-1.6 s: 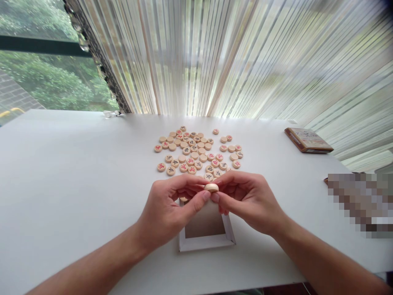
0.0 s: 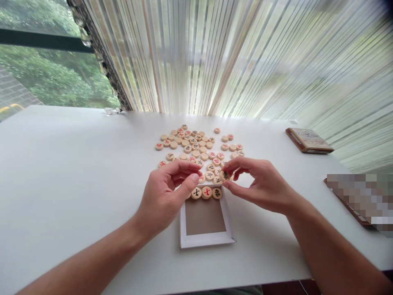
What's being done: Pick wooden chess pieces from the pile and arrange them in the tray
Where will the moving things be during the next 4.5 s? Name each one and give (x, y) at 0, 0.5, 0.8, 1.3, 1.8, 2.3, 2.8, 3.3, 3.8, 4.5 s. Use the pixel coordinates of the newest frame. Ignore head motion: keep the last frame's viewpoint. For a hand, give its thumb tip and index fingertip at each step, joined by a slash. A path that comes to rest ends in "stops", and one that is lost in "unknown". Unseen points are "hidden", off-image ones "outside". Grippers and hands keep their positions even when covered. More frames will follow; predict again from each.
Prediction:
wooden chess piece with black 象 character: (225, 175) (219, 193) stops
left hand: (201, 174)/(202, 171) (200, 174)/(201, 172) (200, 174)/(202, 172) (200, 175)/(202, 172) (195, 169)/(196, 168) (164, 142)/(165, 140) (168, 146)/(168, 145) (174, 150)/(174, 149) (174, 151)/(174, 151) (176, 152)/(177, 153)
right hand: (223, 183)/(223, 176) (221, 198)/(220, 194) (220, 197)/(218, 193) (220, 197)/(219, 193) (222, 193)/(222, 187) (237, 153)/(236, 156) (240, 149)/(239, 152) (239, 149)/(239, 152) (241, 150)/(239, 153) (233, 163)/(242, 167)

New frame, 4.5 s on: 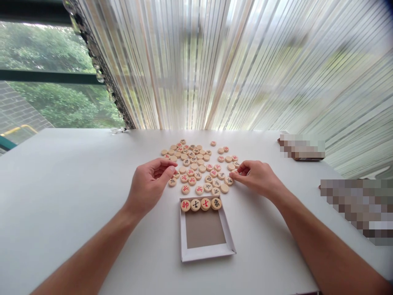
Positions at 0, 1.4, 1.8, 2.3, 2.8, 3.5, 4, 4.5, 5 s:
wooden chess piece with red 相 character: (234, 174) (210, 200) (209, 198) (210, 200) (210, 196) (210, 195) (211, 197) (214, 203) (213, 204)
left hand: (176, 166)/(177, 167) (210, 203)/(213, 201) (209, 201)/(212, 203) (212, 204)/(213, 201) (210, 201)/(212, 197) (212, 204)/(212, 189) (215, 205)/(216, 191) (211, 210)/(218, 198) (211, 211)/(217, 200)
right hand: (231, 174)/(240, 177) (212, 210)/(203, 194) (211, 205)/(205, 197) (210, 206)/(207, 197) (213, 201)/(207, 192) (213, 197)/(204, 185) (210, 209)/(202, 190) (208, 221)/(210, 206) (210, 203)/(212, 212)

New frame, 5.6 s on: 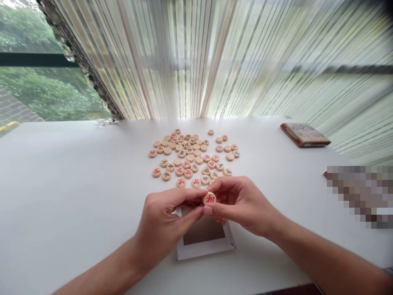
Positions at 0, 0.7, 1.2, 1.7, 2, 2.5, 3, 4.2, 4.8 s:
wooden chess piece with red 相 character: (210, 200) (209, 202) (205, 195) (205, 191) (206, 193) (206, 193) (208, 200) (210, 202) (210, 204)
left hand: (206, 207)/(213, 194) (210, 210)/(216, 198) (205, 205)/(205, 190) (201, 200)/(203, 185) (202, 200)/(203, 188) (203, 199)/(205, 193) (208, 209)/(214, 194) (210, 212)/(216, 197) (211, 212)/(216, 198)
right hand: (203, 225)/(207, 203) (203, 210)/(205, 208) (207, 202)/(197, 189) (208, 206)/(205, 185) (208, 204)/(204, 186) (206, 205)/(202, 199) (203, 220)/(207, 210) (203, 226)/(208, 208) (203, 214)/(209, 212)

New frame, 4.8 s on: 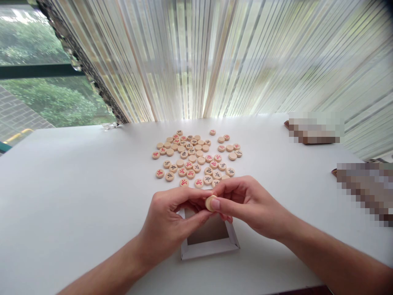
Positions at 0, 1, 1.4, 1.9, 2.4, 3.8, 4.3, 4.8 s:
wooden chess piece with red 相 character: (212, 203) (210, 197) (208, 198) (210, 202) (190, 222) (182, 218) stops
left hand: (213, 212)/(218, 197) (210, 206)/(210, 193) (201, 198)/(208, 200) (192, 195)/(205, 193) (178, 172)/(184, 171) (178, 173)/(185, 172) (166, 162)/(171, 160) (169, 163)/(173, 163)
right hand: (206, 214)/(211, 212) (208, 214)/(204, 204) (210, 207)/(204, 196) (213, 210)/(209, 203) (195, 225)/(190, 227) (190, 221)/(184, 222) (245, 147)/(243, 150) (237, 149)/(237, 155)

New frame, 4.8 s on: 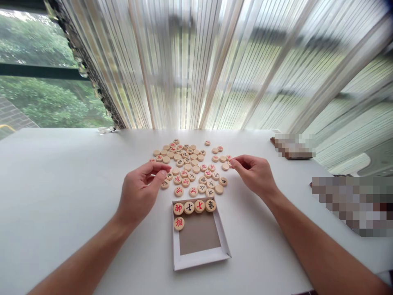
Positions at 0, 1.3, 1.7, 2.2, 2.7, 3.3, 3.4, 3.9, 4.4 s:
wooden chess piece with red 相 character: (220, 148) (220, 148) (219, 149) (211, 162) (197, 196) (197, 195) (197, 196) (197, 199) (197, 196)
left hand: (167, 170)/(170, 170) (173, 176)/(177, 177) (171, 178)/(178, 178) (177, 183)/(184, 184) (199, 197)/(200, 193) (201, 199)/(203, 196) (202, 199)/(204, 196) (203, 203)/(205, 198) (200, 198)/(204, 191)
right hand: (230, 160)/(230, 165) (227, 153)/(229, 150) (218, 149)/(220, 145) (210, 161)/(208, 159) (198, 205)/(198, 194) (202, 202)/(199, 195) (202, 203)/(200, 195) (201, 206)/(201, 198) (203, 200)/(197, 190)

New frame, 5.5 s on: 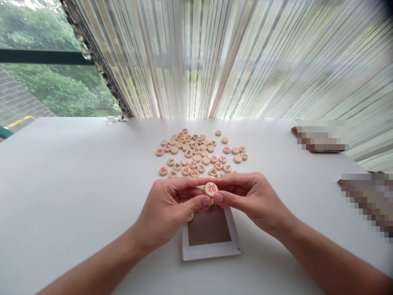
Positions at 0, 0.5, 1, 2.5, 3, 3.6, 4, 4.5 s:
wooden chess piece with red 相 character: (211, 189) (214, 196) (212, 198) (214, 201) (214, 202) (213, 191) stops
left hand: (214, 199)/(215, 180) (211, 202)/(219, 193) (215, 205)/(222, 197) (217, 207)/(222, 197) (218, 208)/(219, 198) (212, 200)/(212, 185) (210, 199)/(210, 188) (208, 197)/(210, 184)
right hand: (212, 202)/(206, 183) (208, 216)/(211, 198) (212, 204)/(213, 202) (212, 213)/(215, 207) (214, 214)/(212, 209) (214, 206)/(212, 184) (214, 207)/(213, 187) (214, 210)/(213, 185)

